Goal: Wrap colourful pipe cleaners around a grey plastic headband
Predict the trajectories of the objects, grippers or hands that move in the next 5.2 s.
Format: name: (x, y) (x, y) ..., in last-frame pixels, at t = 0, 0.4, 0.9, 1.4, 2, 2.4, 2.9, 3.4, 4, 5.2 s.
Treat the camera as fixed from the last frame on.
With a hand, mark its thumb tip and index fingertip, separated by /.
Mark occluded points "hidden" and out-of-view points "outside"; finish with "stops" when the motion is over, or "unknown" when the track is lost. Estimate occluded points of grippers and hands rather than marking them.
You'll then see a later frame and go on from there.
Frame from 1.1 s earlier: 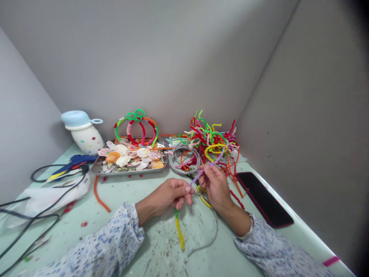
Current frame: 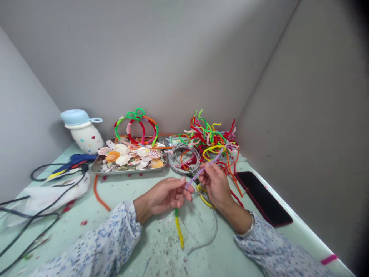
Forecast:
purple pipe cleaner: (206, 168) (207, 167) (205, 167) (208, 166) (212, 166) (213, 166) (212, 163) (215, 164) (222, 163) (213, 156)
left hand: (186, 179)/(191, 191) (191, 186)/(184, 193) (185, 174)/(194, 188) (187, 181)/(192, 180) (192, 186)/(191, 191) (185, 182)/(180, 187) (178, 182)/(170, 187) (180, 180)/(170, 187) (183, 185)/(178, 186) (187, 181)/(183, 187)
right hand: (206, 163)/(201, 167) (206, 163)/(201, 168) (206, 163)/(201, 167) (213, 159)/(212, 162) (222, 154)/(222, 158) (236, 147)/(238, 152) (237, 147)/(240, 148) (244, 140)/(243, 137) (264, 137)/(265, 138) (192, 173)/(194, 179)

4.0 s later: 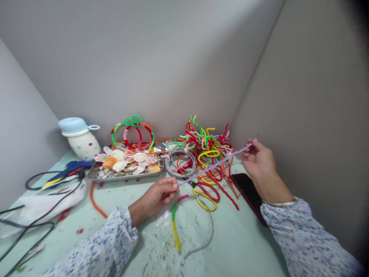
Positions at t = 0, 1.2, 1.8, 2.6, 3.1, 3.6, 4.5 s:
purple pipe cleaner: (214, 165) (206, 159) (221, 166) (208, 166) stops
left hand: (178, 188)/(174, 190) (182, 185)/(178, 190) (187, 197)/(185, 191) (185, 193)/(184, 192) stops
right hand: (253, 140)/(253, 141) (187, 176)/(189, 182) (193, 173)/(194, 175) (189, 185)/(189, 182) (187, 185)/(188, 182) (187, 185)/(187, 183) (186, 181)/(188, 188)

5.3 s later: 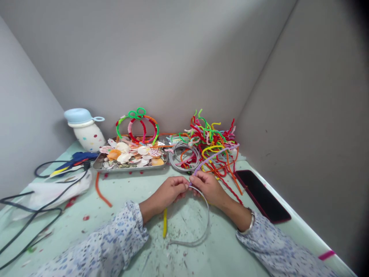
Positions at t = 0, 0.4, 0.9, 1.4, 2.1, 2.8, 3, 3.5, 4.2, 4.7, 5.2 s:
purple pipe cleaner: (212, 156) (211, 156) (210, 156) (209, 148) (201, 153) stops

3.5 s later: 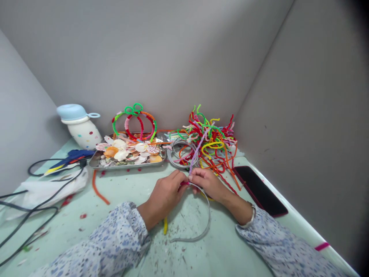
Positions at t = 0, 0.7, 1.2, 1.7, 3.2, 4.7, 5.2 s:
purple pipe cleaner: (199, 147) (199, 147) (200, 146) (200, 147) (204, 145) (202, 226) (177, 227)
left hand: (186, 186)/(187, 184) (188, 186)/(186, 186) (188, 187)/(187, 186) (188, 186)/(188, 187) (186, 180)/(185, 186) (181, 176)/(181, 182) (182, 178)/(183, 183)
right hand: (188, 177)/(192, 183) (189, 177)/(193, 184) (189, 178)/(193, 183) (189, 178)/(193, 182) (188, 177)/(189, 181) (188, 181)/(183, 181) (186, 182)/(186, 180)

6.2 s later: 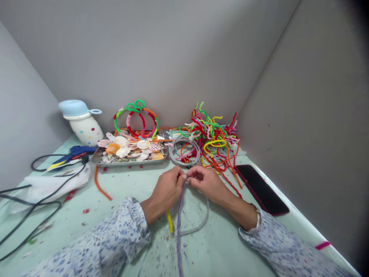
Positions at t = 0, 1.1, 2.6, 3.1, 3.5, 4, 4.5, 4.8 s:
purple pipe cleaner: (179, 225) (171, 226) (200, 228) (202, 229) (202, 229) (231, 224) stops

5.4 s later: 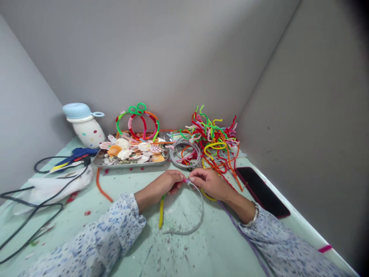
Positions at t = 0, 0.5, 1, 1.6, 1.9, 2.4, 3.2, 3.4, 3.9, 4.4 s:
purple pipe cleaner: (236, 224) (235, 223) (236, 224) (236, 225) (237, 226) (236, 226) (235, 224) (235, 224) (234, 224) (225, 195)
partly wrapped grey headband: (189, 182) (189, 182) (189, 182) (189, 183) (189, 183) (190, 183) (189, 182) (189, 182) (189, 183) (185, 169)
left hand: (184, 178)/(185, 183) (185, 180)/(184, 179) (184, 181)/(184, 180) (184, 183)/(184, 182) (184, 183)/(184, 182) (185, 182)/(184, 182) (185, 181)/(185, 183) (186, 182)/(187, 184) (184, 183)/(186, 185) (181, 171)/(182, 170)
right hand: (190, 179)/(189, 182) (191, 183)/(189, 186) (190, 184)/(191, 187) (191, 184)/(189, 187) (191, 184)/(189, 187) (190, 185)/(188, 188) (190, 182)/(190, 187) (191, 182)/(190, 187) (190, 179)/(191, 184) (199, 167)/(194, 165)

